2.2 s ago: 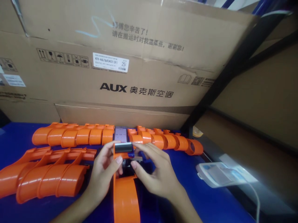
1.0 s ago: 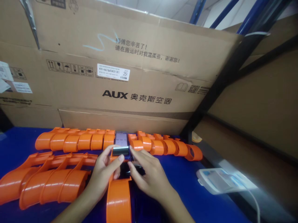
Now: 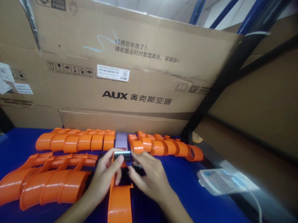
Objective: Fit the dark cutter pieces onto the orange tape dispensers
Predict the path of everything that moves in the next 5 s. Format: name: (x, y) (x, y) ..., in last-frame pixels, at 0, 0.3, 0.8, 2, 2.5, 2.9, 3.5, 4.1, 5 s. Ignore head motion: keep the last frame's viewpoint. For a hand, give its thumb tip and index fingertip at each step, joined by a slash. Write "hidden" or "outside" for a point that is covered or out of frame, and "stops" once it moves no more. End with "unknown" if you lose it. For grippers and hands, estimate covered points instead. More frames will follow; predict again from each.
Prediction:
orange tape dispenser: (119, 195) (113, 198) (114, 196) (115, 195) (115, 197) (116, 197) (120, 200) (121, 201) (112, 191)
serrated metal blade: (122, 152) (121, 153) (117, 150) (117, 149) (118, 150) (118, 150) (124, 155) (127, 156) (134, 160)
black cutter piece: (123, 157) (123, 159) (119, 154) (136, 150) (133, 160) hidden hidden hidden hidden
blue plastic guard: (132, 163) (139, 164) (139, 162) hidden hidden hidden hidden hidden hidden
left hand: (123, 155)/(125, 156) (123, 156)/(123, 157) (118, 151)/(120, 152) (119, 150)/(120, 154) (120, 152)/(121, 155) (120, 153)/(121, 156) (126, 158)/(126, 154) (127, 161)/(126, 156) (112, 148)/(115, 146)
right hand: (131, 165)/(129, 154) (137, 161)/(132, 154) (138, 160)/(135, 160) (141, 153)/(138, 147) (135, 160)/(130, 157) (135, 160)/(129, 155) (135, 159)/(131, 153) (134, 157)/(131, 158) (143, 157)/(142, 162)

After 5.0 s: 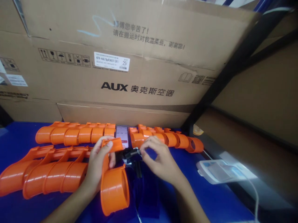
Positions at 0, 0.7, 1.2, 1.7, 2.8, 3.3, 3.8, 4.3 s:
orange tape dispenser: (113, 181) (117, 164) (122, 163) (185, 163) (183, 174) stops
orange tape dispenser: (182, 141) (182, 141) (182, 141) (182, 141) (181, 138) (189, 124) (126, 158) (124, 166)
serrated metal blade: hidden hidden hidden hidden hidden (180, 97) (116, 125) (129, 126)
black cutter piece: hidden hidden hidden hidden hidden hidden (117, 127) (129, 129)
blue plastic guard: hidden hidden hidden hidden hidden (178, 115) (122, 136) (129, 145)
left hand: (113, 140)/(115, 138) (101, 136)/(102, 135) (100, 139)/(103, 136) (105, 137)/(109, 137) (115, 144)/(117, 144) (119, 146)/(119, 143) (110, 139)/(121, 136) (121, 136)/(124, 132)
right hand: (144, 149)/(143, 153) (127, 193)/(125, 154) (126, 178)/(122, 155) (184, 157)/(180, 153) (180, 134)/(183, 131) (191, 125)/(203, 119) (117, 189)/(129, 160) (140, 135)/(138, 134)

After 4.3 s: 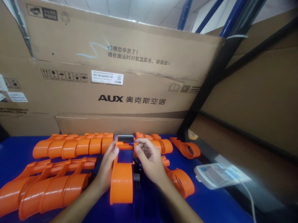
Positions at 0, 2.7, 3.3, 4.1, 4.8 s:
orange tape dispenser: (122, 177) hidden (124, 192) (118, 190) (119, 193)
serrated metal blade: (125, 136) hidden (123, 148) (118, 145) (120, 149)
black cutter piece: (125, 139) hidden (123, 153) (118, 149) (121, 153)
blue plastic guard: (126, 155) hidden (134, 162) (125, 154) (127, 157)
right hand: (136, 144)/(134, 143) (127, 162)/(125, 152) (132, 160)/(129, 143) (131, 159)/(125, 145) (131, 161)/(127, 151)

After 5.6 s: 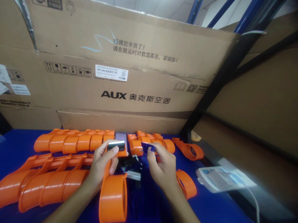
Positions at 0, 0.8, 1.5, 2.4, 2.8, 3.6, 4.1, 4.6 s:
orange tape dispenser: (113, 189) (115, 193) (113, 188) (114, 194) (114, 192) (120, 197) stops
serrated metal blade: (116, 143) (119, 145) (113, 142) (113, 149) (114, 145) (125, 155) (127, 156) (129, 153)
black cutter piece: (117, 147) (120, 150) (133, 147) hidden hidden hidden hidden hidden
blue plastic guard: (148, 147) (144, 162) hidden hidden hidden hidden hidden hidden
left hand: (119, 146)/(119, 150) (122, 149)/(121, 152) (114, 144)/(118, 146) (113, 155)/(116, 147) (115, 149)/(118, 147) (128, 159)/(124, 158) (128, 159)/(123, 160) (128, 155)/(123, 150)
right hand: (149, 147)/(144, 150) (137, 158)/(135, 160) (138, 153)/(135, 144) (120, 165)/(118, 166) (128, 155)/(124, 155) (132, 156)/(134, 158) (133, 155)/(134, 158) (135, 153)/(136, 156)

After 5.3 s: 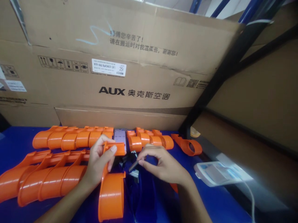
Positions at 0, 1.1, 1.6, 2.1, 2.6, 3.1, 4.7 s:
orange tape dispenser: (111, 188) (117, 164) (167, 129) (182, 140) (178, 142) stops
orange tape dispenser: (189, 146) (189, 146) hidden hidden hidden (189, 143) (123, 173)
left hand: (115, 145)/(114, 144) (99, 134)/(99, 135) (110, 137)/(109, 133) (112, 138)/(110, 135) (114, 140)/(114, 139) (114, 140)/(115, 140) (118, 145)/(121, 138)
right hand: (141, 159)/(139, 161) (122, 200)/(120, 154) (177, 132)/(179, 122) (180, 136)/(184, 131) (185, 134)/(185, 132) (187, 140)/(190, 134) (139, 147)/(136, 139)

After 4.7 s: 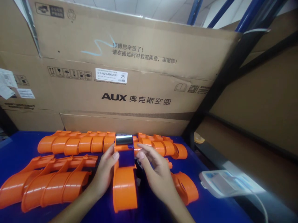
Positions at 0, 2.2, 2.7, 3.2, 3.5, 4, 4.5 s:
orange tape dispenser: (124, 181) (92, 182) (95, 184) (98, 186) (104, 192) (122, 193) (123, 196)
left hand: (120, 151)/(122, 144) (95, 137)/(99, 143) unknown
right hand: (140, 153)/(137, 145) (131, 165)/(134, 160) (111, 184)/(108, 176) (124, 167)/(121, 166) (129, 163)/(129, 156) (135, 162)/(134, 146) (136, 164)/(132, 151)

